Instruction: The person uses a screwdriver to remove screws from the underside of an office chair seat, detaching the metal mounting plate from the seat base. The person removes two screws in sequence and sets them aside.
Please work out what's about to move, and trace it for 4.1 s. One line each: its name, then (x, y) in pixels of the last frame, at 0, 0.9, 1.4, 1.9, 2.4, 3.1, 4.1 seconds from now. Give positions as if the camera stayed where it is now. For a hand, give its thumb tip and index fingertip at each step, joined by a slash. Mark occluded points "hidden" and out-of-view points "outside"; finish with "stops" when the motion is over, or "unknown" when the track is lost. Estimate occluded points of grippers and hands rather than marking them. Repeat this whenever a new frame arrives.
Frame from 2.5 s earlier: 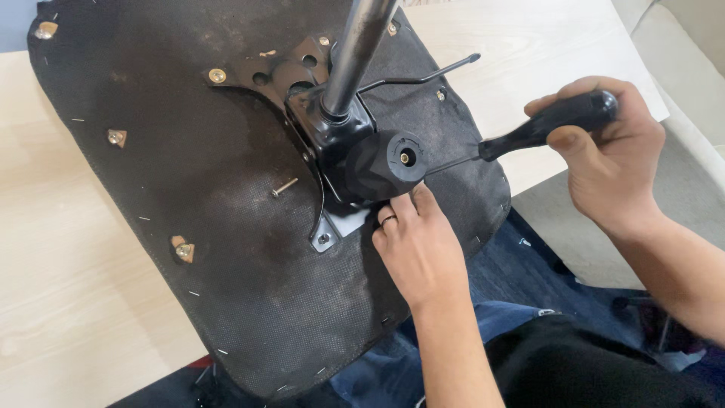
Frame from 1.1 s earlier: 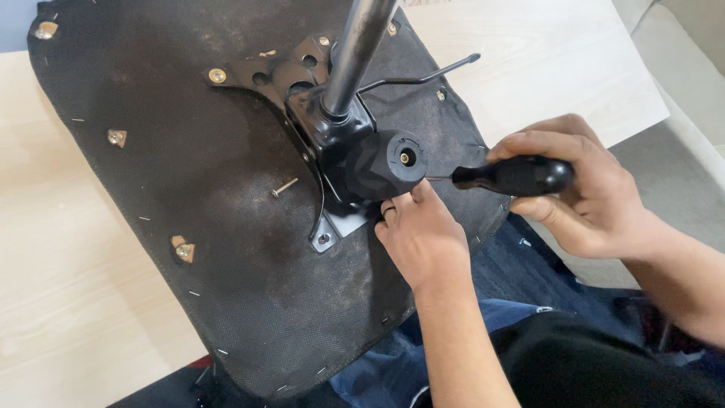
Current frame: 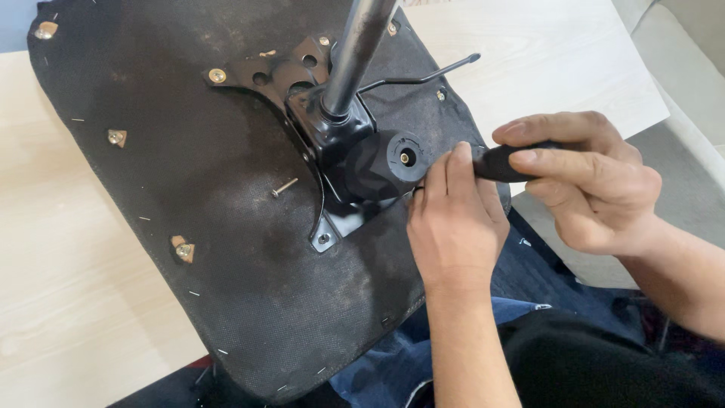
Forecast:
black-handled screwdriver: (489, 165) (496, 153) (496, 155) (498, 158) (494, 159) (443, 206) (399, 215)
left hand: (473, 176)/(458, 149) (485, 172)/(466, 147) (486, 173)/(465, 146) (478, 175)/(466, 149) (480, 176)/(463, 151) (434, 221)/(432, 197) (385, 238)/(394, 213)
right hand: (525, 179)/(515, 159) (539, 154)/(532, 139) (534, 157)/(531, 135) (536, 170)/(530, 142) (545, 164)/(535, 137) (465, 234)/(488, 177) (390, 237)/(438, 179)

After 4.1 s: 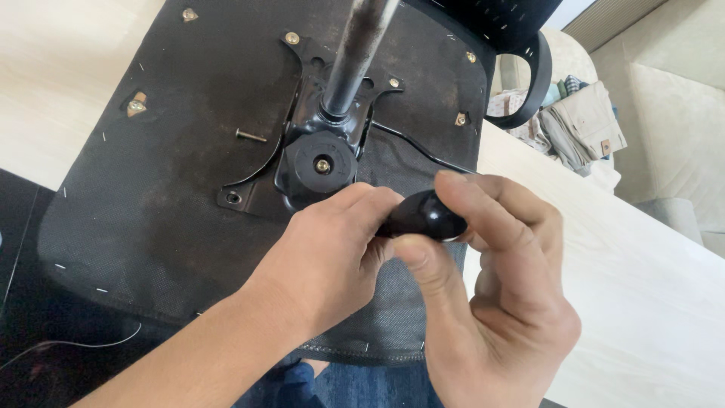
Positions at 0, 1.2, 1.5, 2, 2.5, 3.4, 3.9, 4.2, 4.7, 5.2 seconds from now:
black-handled screwdriver: (410, 216) (418, 227) (426, 225) (427, 221) (425, 229) (421, 236) (421, 232) (422, 227) (424, 224) (427, 220)
left hand: (395, 239)/(403, 214) (402, 247)/(400, 227) (417, 240)/(417, 224) (411, 243)/(402, 223) (406, 246)/(393, 229) (398, 252)/(391, 230) (400, 245)/(397, 220) (411, 245)/(418, 212) (408, 249)/(418, 210) (416, 249)/(412, 224)
right hand: (404, 239)/(452, 180) (418, 258)/(465, 207) (447, 244)/(483, 195) (448, 240)/(483, 195) (429, 254)/(470, 201) (412, 253)/(453, 202) (416, 251)/(455, 196) (429, 254)/(462, 201) (428, 246)/(465, 196) (433, 237)/(472, 193)

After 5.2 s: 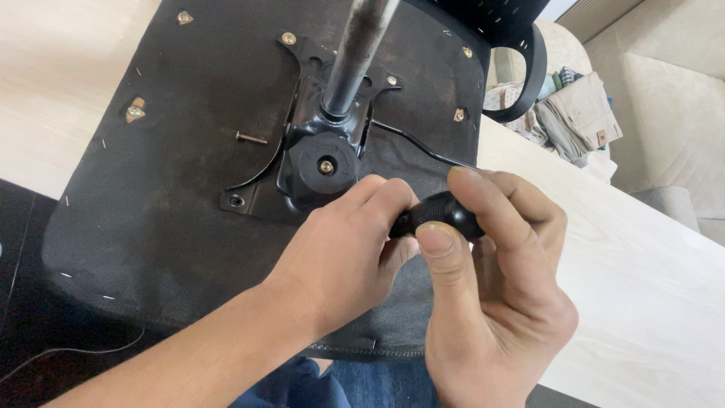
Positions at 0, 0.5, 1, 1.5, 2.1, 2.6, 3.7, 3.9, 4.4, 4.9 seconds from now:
black-handled screwdriver: (421, 216) (423, 230) (428, 229) (429, 232) (432, 240) (435, 232) (426, 235) (432, 232) (434, 232) (434, 224)
left hand: (413, 246)/(408, 221) (409, 250)/(407, 228) (431, 244)/(424, 221) (427, 244)/(425, 217) (414, 254)/(396, 233) (430, 245)/(424, 219) (408, 259)/(393, 227) (437, 243)/(433, 207) (421, 242)/(422, 219) (419, 242)/(405, 219)
right hand: (427, 233)/(465, 187) (424, 247)/(475, 194) (442, 243)/(474, 195) (457, 252)/(483, 202) (441, 251)/(481, 206) (455, 248)/(483, 202) (434, 256)/(465, 211) (448, 246)/(473, 200) (458, 246)/(492, 196) (469, 240)/(489, 186)

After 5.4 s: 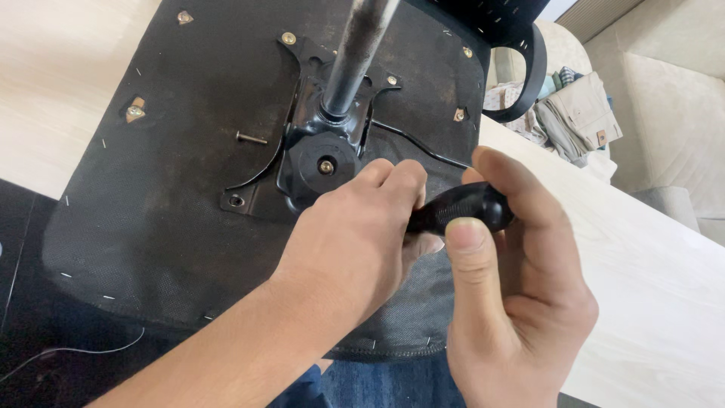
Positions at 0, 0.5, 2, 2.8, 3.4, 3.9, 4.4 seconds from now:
black-handled screwdriver: (439, 213) (436, 216) (453, 204) (432, 209) (448, 205) (445, 203) (441, 207)
left hand: (428, 240)/(406, 201) (425, 239)/(411, 201) (439, 231)/(430, 191) (425, 238)/(413, 192) (432, 234)/(425, 192) (428, 232)/(416, 197) (426, 239)/(415, 195)
right hand: (462, 221)/(495, 169) (457, 212)/(490, 173) (488, 200)/(506, 152) (438, 203)/(471, 156) (497, 202)/(505, 158) (488, 215)/(503, 167) (483, 211)/(494, 167)

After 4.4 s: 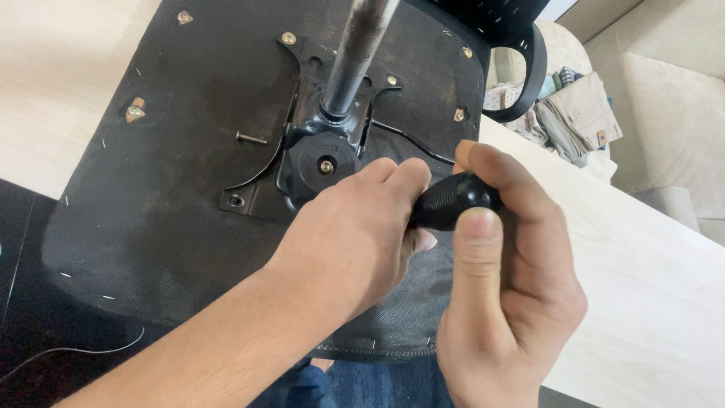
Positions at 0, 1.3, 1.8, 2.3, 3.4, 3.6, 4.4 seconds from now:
black-handled screwdriver: (436, 206) (440, 211) (429, 211) (443, 211) (446, 222) (442, 222) (430, 249)
left hand: (422, 239)/(411, 195) (424, 232)/(422, 212) (425, 241)/(411, 213) (423, 242)/(412, 210) (425, 247)/(416, 216) (429, 238)/(426, 214) (415, 265)/(411, 230)
right hand: (476, 210)/(486, 165) (470, 209)/(494, 167) (439, 217)/(484, 168) (481, 217)/(510, 167) (478, 226)/(512, 183) (471, 227)/(505, 178) (434, 260)/(485, 219)

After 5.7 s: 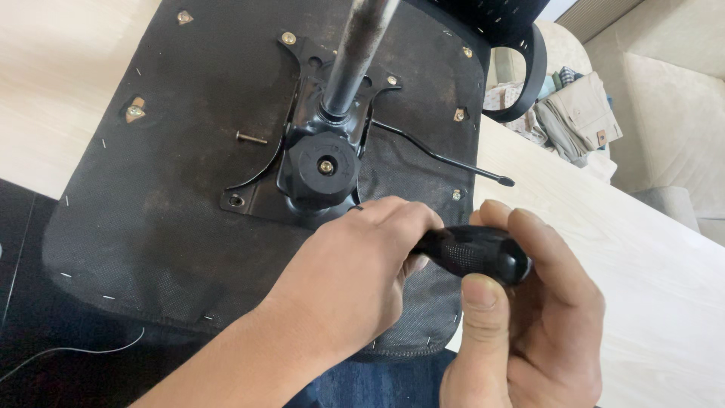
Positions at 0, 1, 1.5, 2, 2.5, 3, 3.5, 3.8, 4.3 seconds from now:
black-handled screwdriver: (445, 247) (453, 248) (444, 255) (439, 260) (452, 258) (455, 246) (447, 243) (451, 251) (448, 246)
left hand: (418, 256)/(425, 237) (426, 257)/(434, 232) (417, 262)/(430, 245) (425, 266)/(430, 240) (425, 263)/(428, 242) (426, 258)/(417, 242) (433, 260)/(429, 237) (441, 268)/(430, 240) (437, 267)/(425, 230)
right hand: (476, 268)/(526, 227) (495, 265)/(541, 225) (466, 276)/(506, 239) (464, 283)/(501, 241) (488, 286)/(535, 249) (502, 267)/(546, 231) (488, 265)/(526, 230) (478, 264)/(512, 233) (478, 263)/(512, 230)

